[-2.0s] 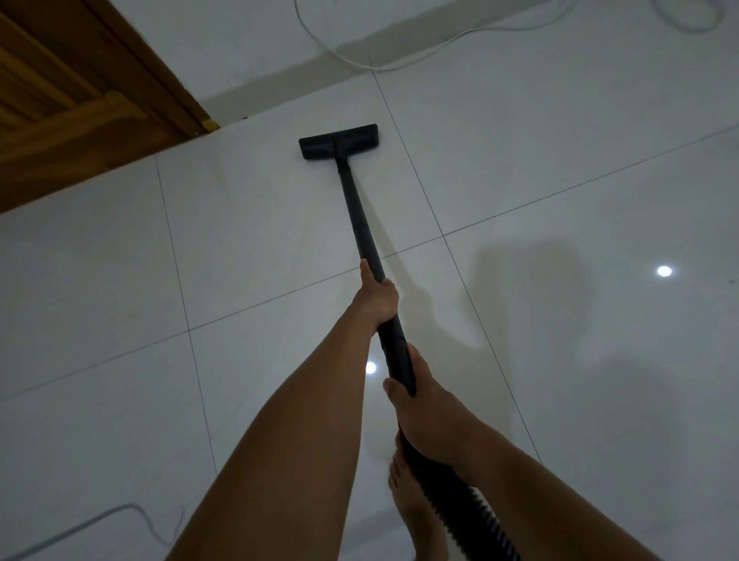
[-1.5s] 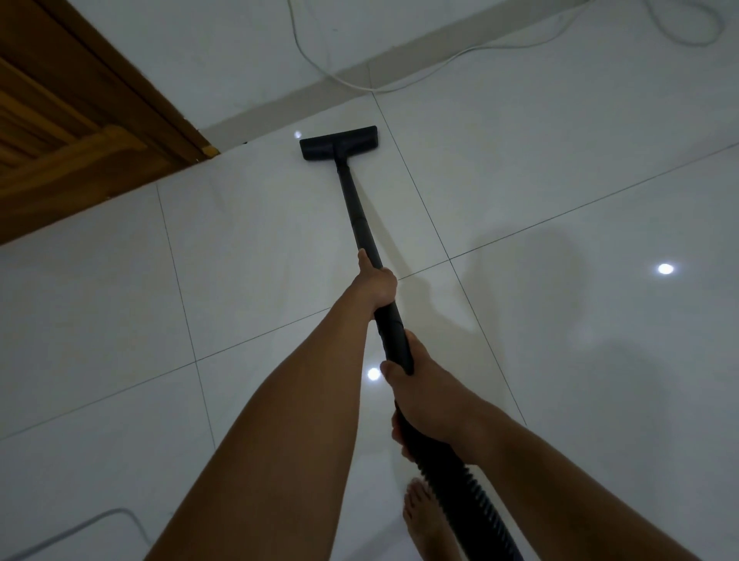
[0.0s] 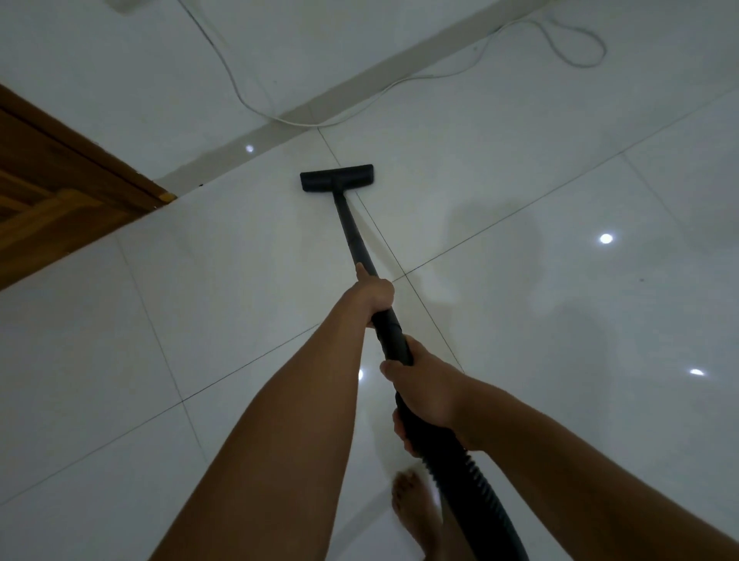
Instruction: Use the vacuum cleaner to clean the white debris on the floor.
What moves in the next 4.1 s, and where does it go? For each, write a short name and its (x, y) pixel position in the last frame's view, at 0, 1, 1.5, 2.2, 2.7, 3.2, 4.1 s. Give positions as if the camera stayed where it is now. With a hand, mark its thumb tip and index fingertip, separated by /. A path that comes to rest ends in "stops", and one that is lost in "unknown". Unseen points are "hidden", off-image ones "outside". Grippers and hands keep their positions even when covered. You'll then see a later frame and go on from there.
black vacuum wand with hose and floor nozzle: (364, 264) (488, 441) (520, 534) outside outside outside outside
left hand: (383, 294)/(357, 264) (493, 458)/(459, 408) (517, 538)/(477, 473) outside outside outside outside
right hand: (386, 364)/(387, 340) outside outside outside outside outside outside

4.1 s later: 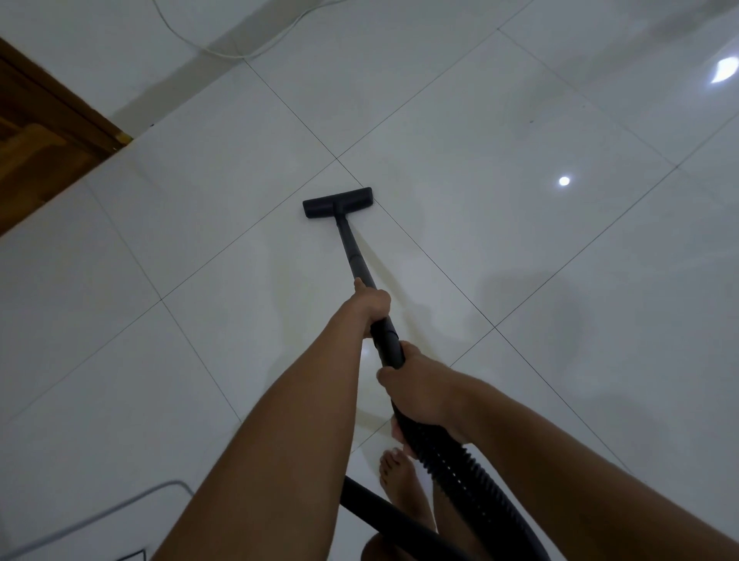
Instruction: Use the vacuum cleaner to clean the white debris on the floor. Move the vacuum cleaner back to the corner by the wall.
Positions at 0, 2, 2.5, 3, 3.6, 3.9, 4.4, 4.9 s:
black vacuum wand with hose and floor nozzle: (363, 274) outside outside (60, 534) (138, 469) (140, 476) (150, 477) (155, 486)
red and black vacuum cleaner body: hidden (244, 527) (244, 527) (244, 527) (244, 527) (244, 527) (244, 527) (237, 542)

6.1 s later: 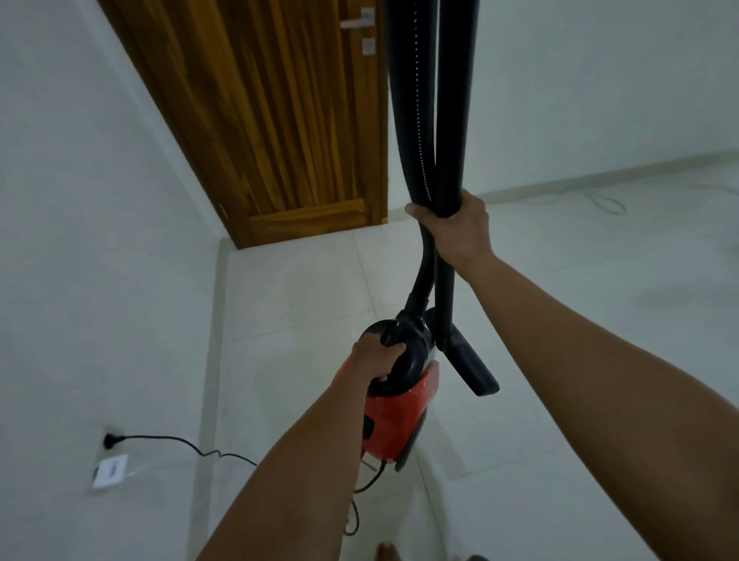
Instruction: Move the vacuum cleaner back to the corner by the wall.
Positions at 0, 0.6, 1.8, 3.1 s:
black vacuum wand with hose and floor nozzle: (439, 174) (311, 102) (195, 104) (199, 192)
red and black vacuum cleaner body: (390, 391) (318, 285) (212, 201) (234, 255)
left hand: (405, 345)/(395, 353) (312, 251)/(307, 256) (211, 188)/(211, 196) (230, 245)/(229, 252)
right hand: (407, 206)/(426, 198) (293, 138)/(306, 125) (189, 123)/(199, 123) (203, 208)/(207, 203)

